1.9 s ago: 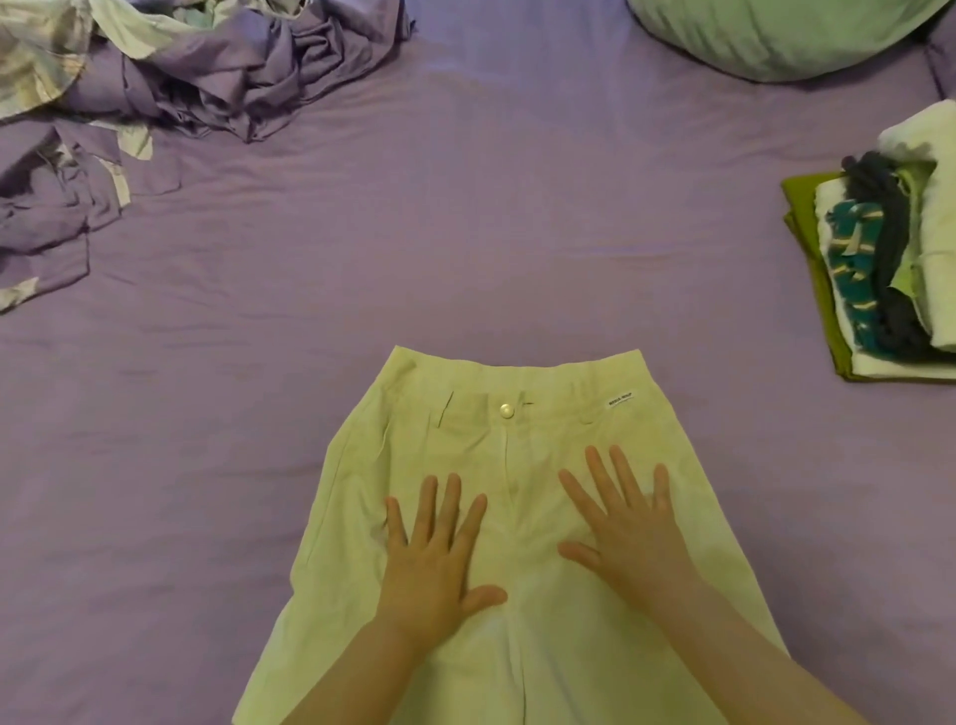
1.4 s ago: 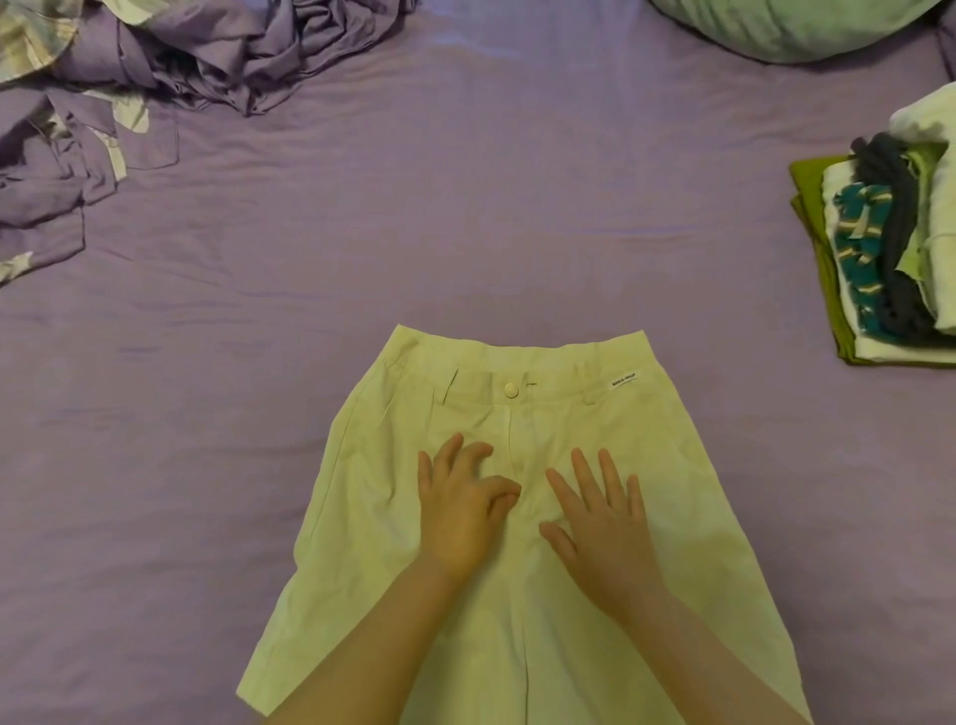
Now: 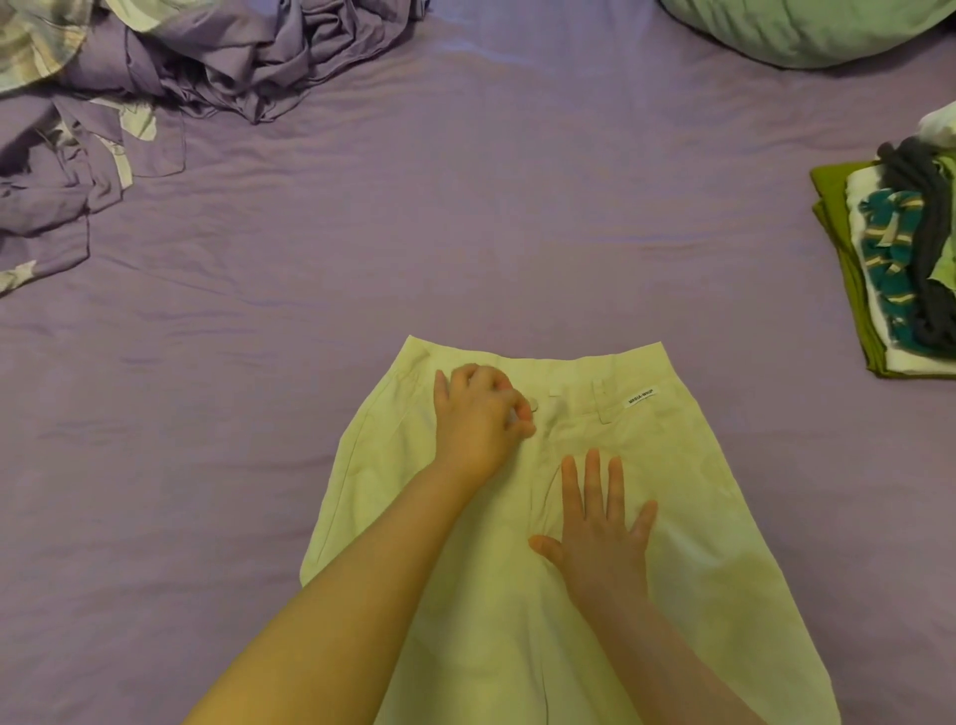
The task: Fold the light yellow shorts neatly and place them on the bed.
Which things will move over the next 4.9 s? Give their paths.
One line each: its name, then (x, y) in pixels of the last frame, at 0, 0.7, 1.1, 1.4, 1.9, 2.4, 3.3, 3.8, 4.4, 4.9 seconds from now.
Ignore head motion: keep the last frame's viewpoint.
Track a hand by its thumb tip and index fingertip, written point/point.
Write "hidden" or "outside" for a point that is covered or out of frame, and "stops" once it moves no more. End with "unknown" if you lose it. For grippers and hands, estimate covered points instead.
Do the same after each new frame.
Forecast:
light yellow shorts: (541, 553) (537, 545) (537, 544) (532, 541) (534, 555) (535, 553) (534, 553) (531, 520) (545, 545) (560, 594)
left hand: (533, 419)/(527, 416) (528, 394)/(510, 378) (531, 387)/(522, 388) (529, 384)/(515, 404) (539, 394)/(534, 401) (551, 400)/(540, 394) (528, 396)/(510, 355) (409, 355)/(383, 368) (354, 507)/(319, 520) (321, 637)/(295, 671)
right hand: (527, 530)/(566, 456) (523, 481)/(527, 414) (550, 389)/(542, 383) (547, 394)/(540, 398) (543, 393)/(543, 394) (547, 391)/(545, 391) (552, 393)/(544, 363) (595, 352)/(589, 336) (465, 557)/(482, 483) outside/(486, 637)

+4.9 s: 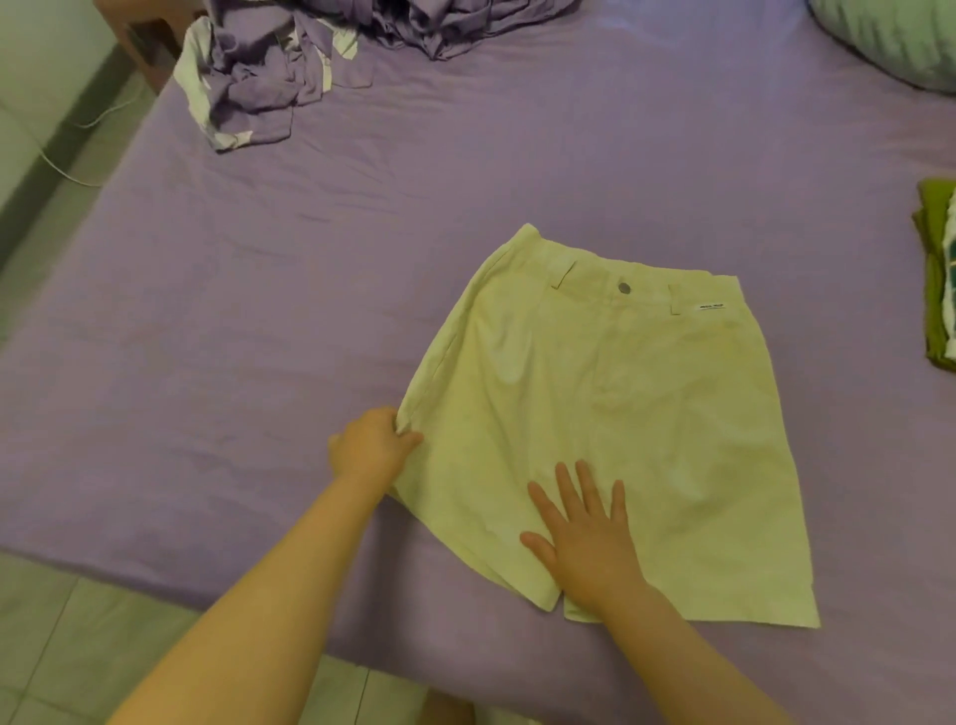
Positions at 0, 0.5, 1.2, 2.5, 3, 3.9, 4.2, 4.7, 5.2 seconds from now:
light yellow shorts: (605, 441) (555, 449) (490, 441) (631, 466) (646, 478) (662, 471) (651, 482) (651, 482) (657, 498)
left hand: (415, 429)/(396, 439) (338, 413)/(305, 440) (323, 416)/(331, 396) (660, 561)/(681, 520) (651, 477)/(679, 431) (732, 362)/(757, 349) (654, 460)/(663, 428) (520, 540)/(536, 507) (549, 577)/(564, 536)
right hand: (524, 527)/(532, 474) (414, 510)/(437, 454) (415, 418)/(442, 380) (685, 501)/(688, 448) (689, 548)/(697, 495) (712, 608)/(737, 558) (661, 552)/(681, 532) (575, 574)/(603, 527) (611, 578)/(601, 601)

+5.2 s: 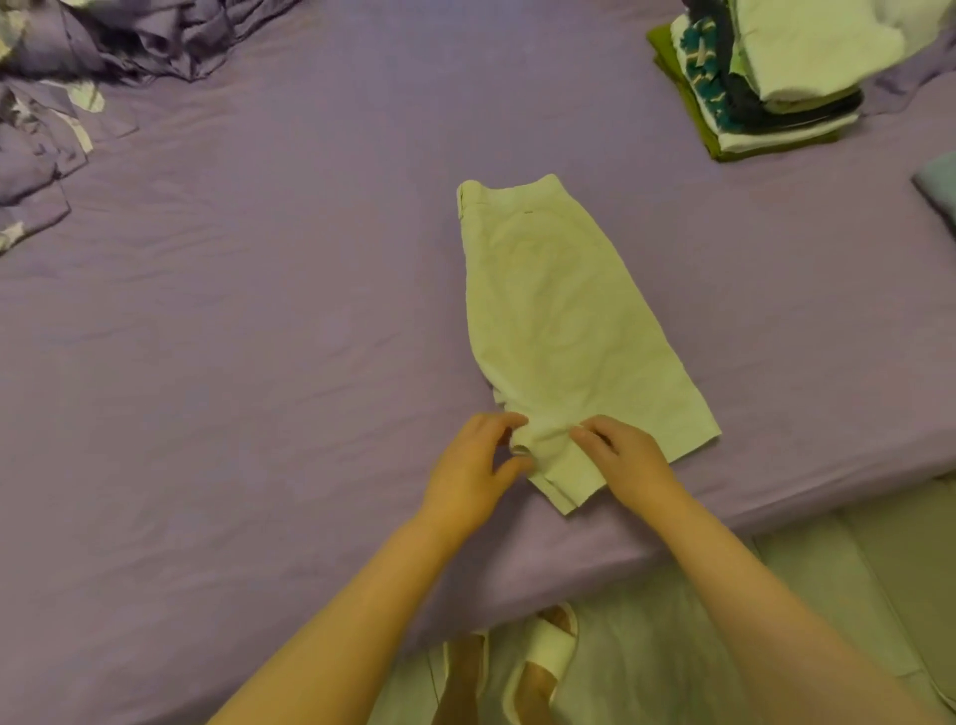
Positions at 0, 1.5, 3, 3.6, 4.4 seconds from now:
light yellow shorts: (575, 344) (556, 356) (561, 369) (556, 367) (537, 349)
left hand: (525, 455)/(521, 418) (471, 478)/(416, 434) (538, 481)/(508, 431) (543, 484)/(499, 426) (528, 287)/(513, 242)
right hand: (574, 428)/(576, 451) (535, 499)/(500, 443) (663, 441)/(685, 445) (671, 435)/(680, 400) (535, 283)/(538, 245)

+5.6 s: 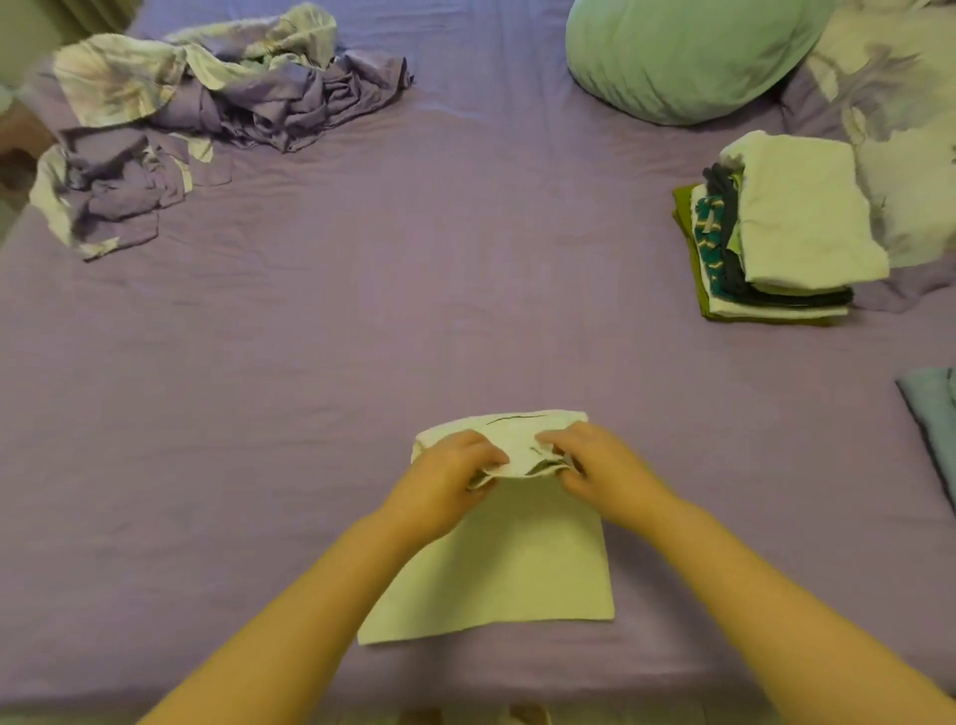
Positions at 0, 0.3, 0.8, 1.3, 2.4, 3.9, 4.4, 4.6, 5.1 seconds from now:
light yellow shorts: (505, 523) (494, 532) (491, 537) (491, 537) (664, 540) outside outside outside outside
left hand: (493, 476)/(504, 457) (486, 571)/(477, 581) (485, 536)/(492, 489) (495, 532)/(484, 492) (610, 453)/(584, 452) outside outside outside outside
right hand: (558, 464)/(533, 428) (563, 632)/(531, 580) (500, 541)/(503, 489) (503, 537)/(512, 495) (778, 504)/(814, 487) outside outside outside outside

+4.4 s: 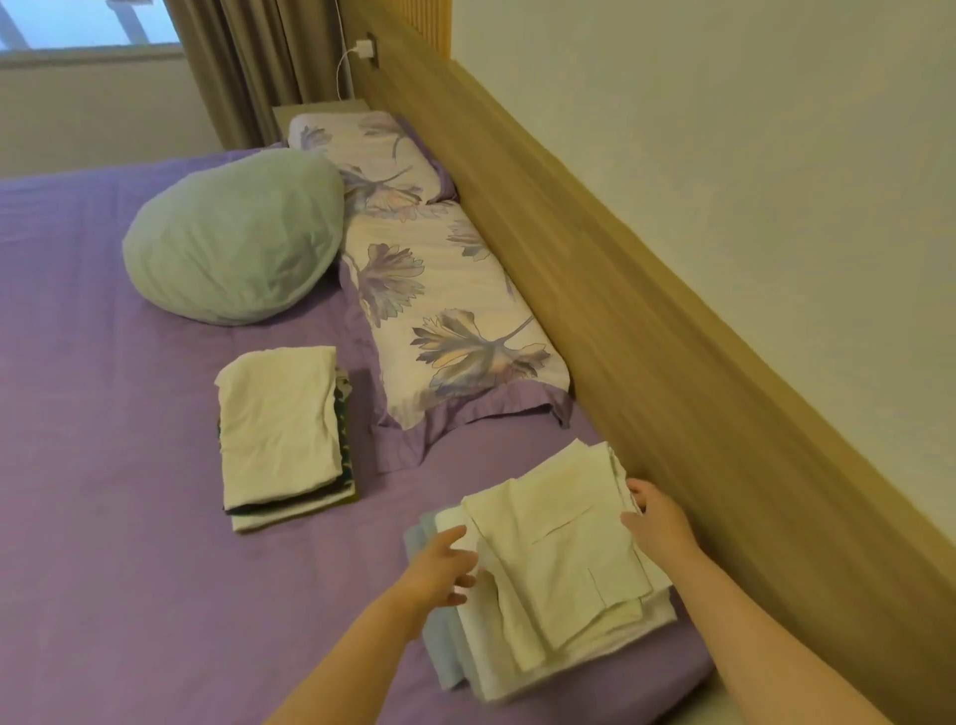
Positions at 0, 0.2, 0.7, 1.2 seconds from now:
light yellow shorts: (559, 556) (555, 531) stops
left hand: (475, 557)/(466, 529) (483, 565)/(476, 544) (415, 570)/(409, 560) (231, 470)/(217, 456)
right hand: (627, 518)/(629, 482) (602, 529)/(615, 486) (486, 510)/(493, 484) (311, 438)/(349, 410)

